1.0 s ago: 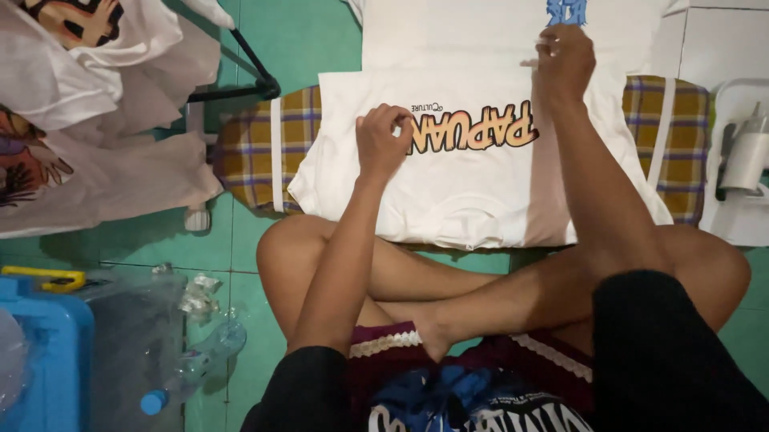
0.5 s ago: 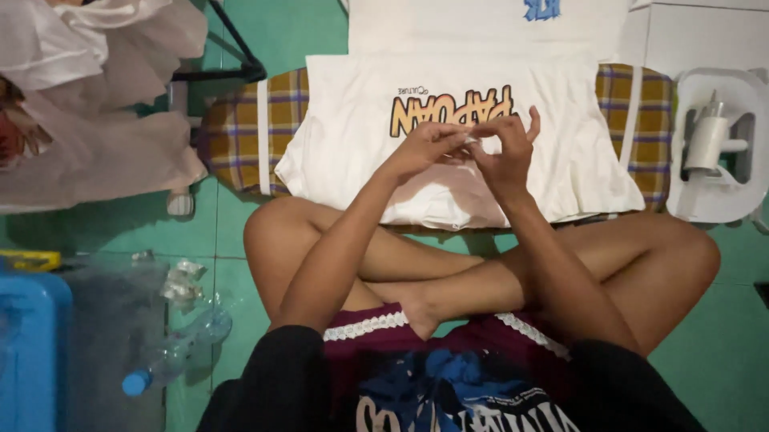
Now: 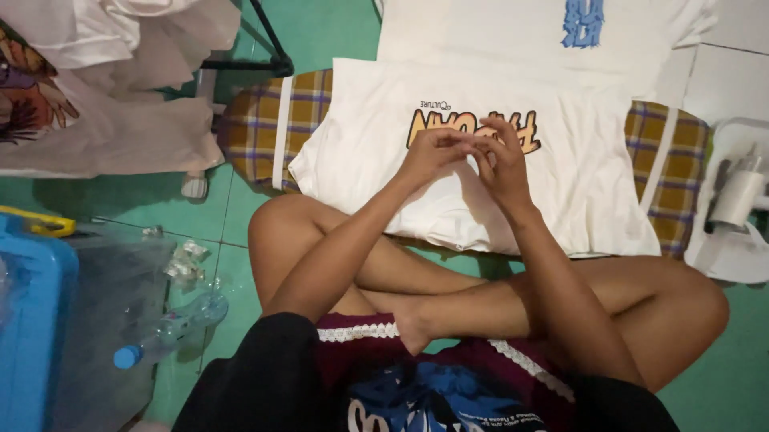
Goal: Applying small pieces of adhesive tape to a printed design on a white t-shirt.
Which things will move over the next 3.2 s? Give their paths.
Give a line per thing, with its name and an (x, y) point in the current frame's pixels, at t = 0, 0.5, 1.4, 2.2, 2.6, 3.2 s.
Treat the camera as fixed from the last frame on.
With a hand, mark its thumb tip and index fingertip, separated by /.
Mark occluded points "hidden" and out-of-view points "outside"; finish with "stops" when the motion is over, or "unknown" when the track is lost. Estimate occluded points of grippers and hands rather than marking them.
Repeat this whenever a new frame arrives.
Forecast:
small piece of adhesive tape: (473, 142) (468, 141) (464, 155) (457, 162) stops
left hand: (474, 148)/(474, 137) (476, 142)/(477, 146) (467, 151)/(458, 155) (233, 120)/(233, 95) (192, 241)/(158, 234) (192, 243)/(172, 254)
right hand: (469, 146)/(472, 144) (470, 151)/(470, 138) (458, 162)/(462, 164) (460, 166)/(458, 161) (458, 166)/(455, 159) (462, 172)/(457, 167)

